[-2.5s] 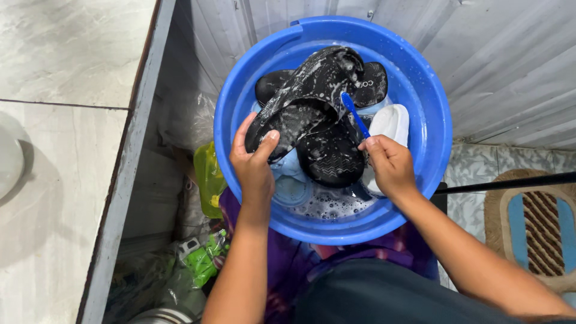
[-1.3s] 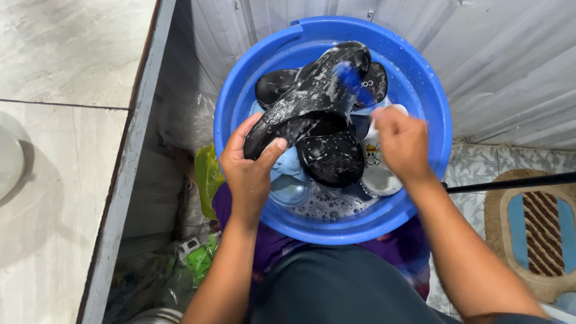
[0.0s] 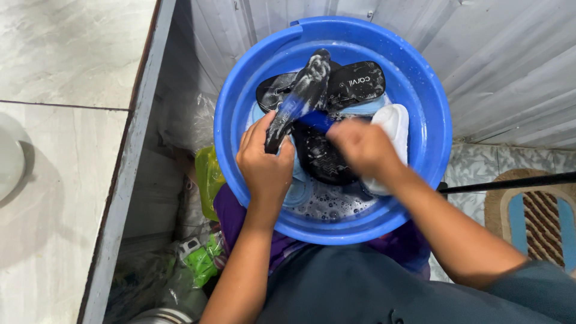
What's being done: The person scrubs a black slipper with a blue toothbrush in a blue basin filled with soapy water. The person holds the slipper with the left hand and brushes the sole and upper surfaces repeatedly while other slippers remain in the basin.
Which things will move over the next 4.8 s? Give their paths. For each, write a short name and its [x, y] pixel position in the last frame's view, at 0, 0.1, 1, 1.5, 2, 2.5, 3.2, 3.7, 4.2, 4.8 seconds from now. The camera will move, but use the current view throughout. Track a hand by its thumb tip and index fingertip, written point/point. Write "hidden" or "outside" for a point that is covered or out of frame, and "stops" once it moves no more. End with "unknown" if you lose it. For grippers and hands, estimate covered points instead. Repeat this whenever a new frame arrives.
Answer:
black slide slipper: [299, 99] [299, 97] [294, 98] [291, 99] [293, 96] [313, 102] [313, 112] stops
blue toothbrush: [317, 121] [333, 97] [335, 199] [341, 195] [366, 163] [331, 128] [359, 89] [363, 94] [364, 93] [352, 117]
left hand: [285, 136]/[272, 112] [288, 134]/[273, 111] [287, 143]/[262, 121] [281, 142]/[264, 123] [282, 139]/[265, 120] [296, 143]/[279, 122] [298, 149]/[279, 126] [296, 152]/[278, 130] [292, 153]/[280, 131] [290, 152]/[273, 131]
right hand: [335, 125]/[340, 134] [345, 118]/[352, 131] [362, 203]/[355, 199] [360, 201]/[357, 199] [400, 173]/[393, 175] [362, 139]/[358, 138] [372, 121]/[367, 125] [379, 126]/[372, 127] [380, 119]/[374, 123] [379, 130]/[376, 132]

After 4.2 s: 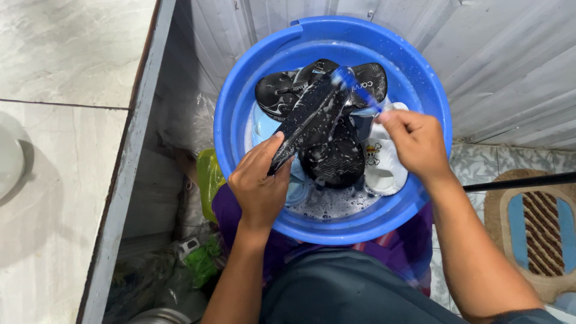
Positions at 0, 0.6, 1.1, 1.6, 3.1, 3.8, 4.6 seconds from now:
blue toothbrush: [364, 94] [352, 118] [342, 130] [355, 110] [370, 109] [373, 100] [331, 167]
left hand: [291, 154]/[280, 133] [290, 153]/[272, 132] [290, 154]/[273, 133] [289, 159]/[274, 138] [286, 160]/[279, 143] [279, 149]/[292, 130] [280, 143]/[294, 136]
right hand: [380, 119]/[373, 124] [379, 131]/[376, 132] [371, 141]/[367, 141] [378, 133]/[374, 132] [394, 128]/[389, 133] [387, 127]/[384, 129] [359, 166]/[361, 164]

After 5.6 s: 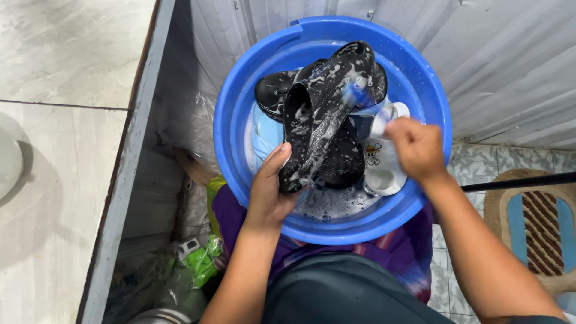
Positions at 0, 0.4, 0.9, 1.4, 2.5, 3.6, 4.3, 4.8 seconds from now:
black slide slipper: [324, 112] [325, 112] [323, 112] [319, 110] [323, 104] [320, 79] [314, 118] [296, 99]
blue toothbrush: [373, 108] [371, 106] [364, 119] [356, 122] [366, 105] [351, 109] [366, 107] [321, 91]
left hand: [286, 146]/[298, 138] [289, 144]/[303, 134] [288, 144]/[301, 130] [285, 142]/[296, 127] [303, 148]/[281, 113] [314, 123]/[323, 109] [302, 157]/[312, 146] [291, 139]/[300, 127]
right hand: [381, 131]/[384, 142] [382, 126]/[386, 140] [373, 135]/[388, 148] [378, 131]/[387, 143] [395, 114]/[403, 130] [383, 122]/[384, 130] [378, 127]/[390, 151] [340, 103]/[359, 123]

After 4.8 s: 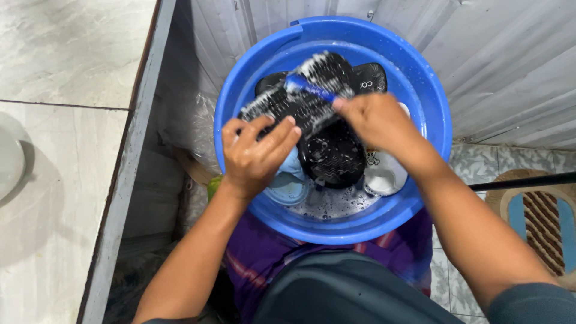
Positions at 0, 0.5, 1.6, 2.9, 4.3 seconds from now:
black slide slipper: [293, 101] [282, 84] [316, 114] [321, 120] [324, 111]
blue toothbrush: [319, 93] [297, 98] [346, 108] [331, 160] [344, 121]
left hand: [288, 140]/[296, 129] [275, 117]/[283, 105] [284, 140]/[275, 124] [290, 160]/[306, 149] [320, 168]/[327, 152]
right hand: [338, 105]/[356, 124] [324, 104]/[339, 124] [361, 128]/[371, 149] [354, 164]/[367, 178] [357, 139]/[372, 156]

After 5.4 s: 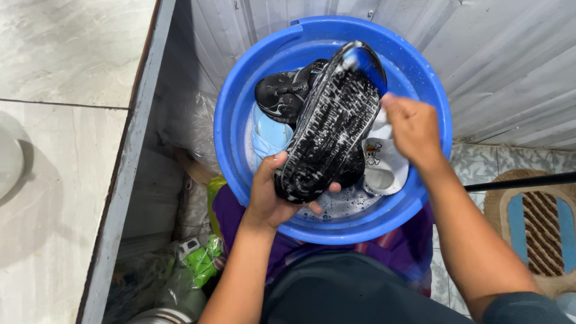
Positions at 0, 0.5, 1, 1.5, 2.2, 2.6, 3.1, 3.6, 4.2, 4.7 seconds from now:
black slide slipper: [329, 122] [317, 117] [315, 110] [313, 97] [264, 94] [270, 112] stops
blue toothbrush: [374, 76] [375, 92] [326, 159] [324, 163] [377, 109] [370, 120] [352, 119] [338, 130] [342, 130] [350, 125]
left hand: [282, 153]/[325, 145] [270, 147]/[314, 138] [270, 141]/[311, 134] [272, 126]/[310, 121] [287, 146]/[257, 117] [325, 154]/[303, 132] [304, 159]/[300, 140] [304, 156]/[301, 136] [310, 159]/[300, 134] [297, 156]/[261, 109]
right hand: [385, 100]/[387, 121] [387, 112]/[397, 135] [350, 164]/[363, 179] [346, 163]/[363, 173] [373, 149]/[397, 140] [370, 164]/[388, 149] [358, 156]/[380, 146] [346, 169]/[364, 159] [350, 161]/[364, 160] [352, 156]/[368, 157]

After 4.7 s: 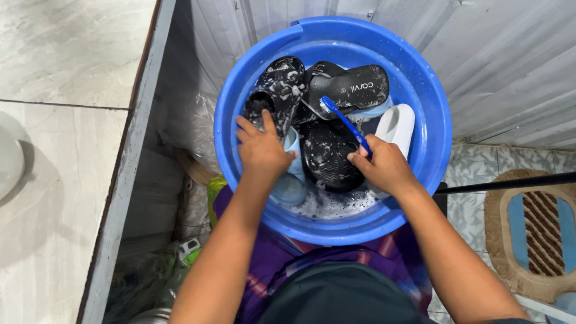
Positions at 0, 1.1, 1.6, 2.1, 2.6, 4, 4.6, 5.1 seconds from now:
black slide slipper: [271, 110] [313, 103] [303, 119] [294, 126] [303, 130] [305, 123] [312, 111] [313, 106]
blue toothbrush: [349, 125] [349, 122] [372, 123] [361, 131] [355, 134] [350, 117] [355, 113] [363, 106]
left hand: [296, 156]/[261, 109] [313, 147]/[280, 112] [303, 152]/[279, 112] [284, 158]/[272, 109] [296, 161]/[287, 114] [297, 150]/[282, 92] [312, 159]/[270, 100] [322, 151]/[280, 109]
right hand: [351, 157]/[367, 158] [368, 137]/[367, 129] [393, 137]/[393, 137] [380, 134]/[383, 138] [379, 135]/[386, 133] [368, 139]/[370, 143] [376, 133]/[377, 141] [375, 130]/[379, 137]

